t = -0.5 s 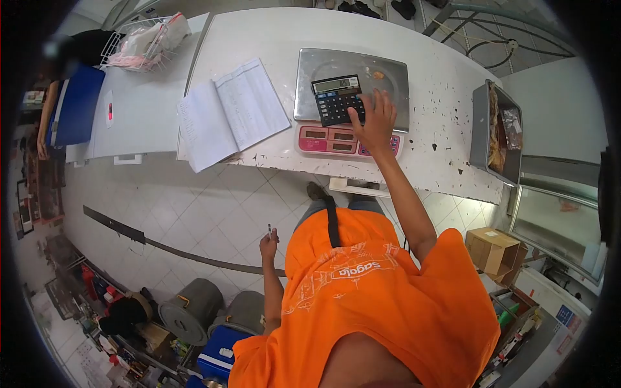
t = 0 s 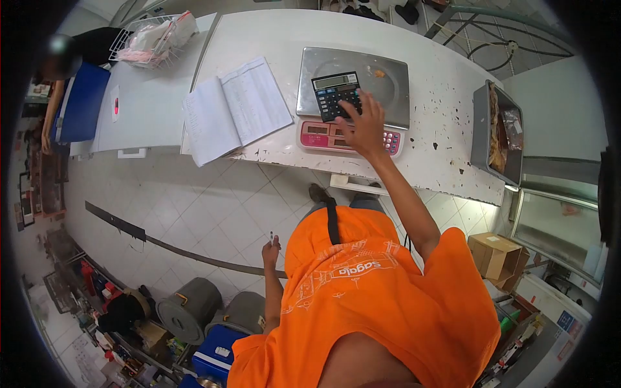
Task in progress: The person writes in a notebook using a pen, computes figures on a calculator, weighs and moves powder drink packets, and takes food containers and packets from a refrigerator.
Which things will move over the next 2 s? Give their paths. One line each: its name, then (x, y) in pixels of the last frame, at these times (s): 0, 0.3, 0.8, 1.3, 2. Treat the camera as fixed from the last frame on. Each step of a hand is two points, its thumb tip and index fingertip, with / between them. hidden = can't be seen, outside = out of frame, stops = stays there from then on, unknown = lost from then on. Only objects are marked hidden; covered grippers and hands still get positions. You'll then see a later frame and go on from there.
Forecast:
right hand: (341, 118)/(346, 101) (336, 123)/(340, 108) (348, 119)/(356, 104) (346, 115)/(351, 101) (351, 129)/(357, 114)

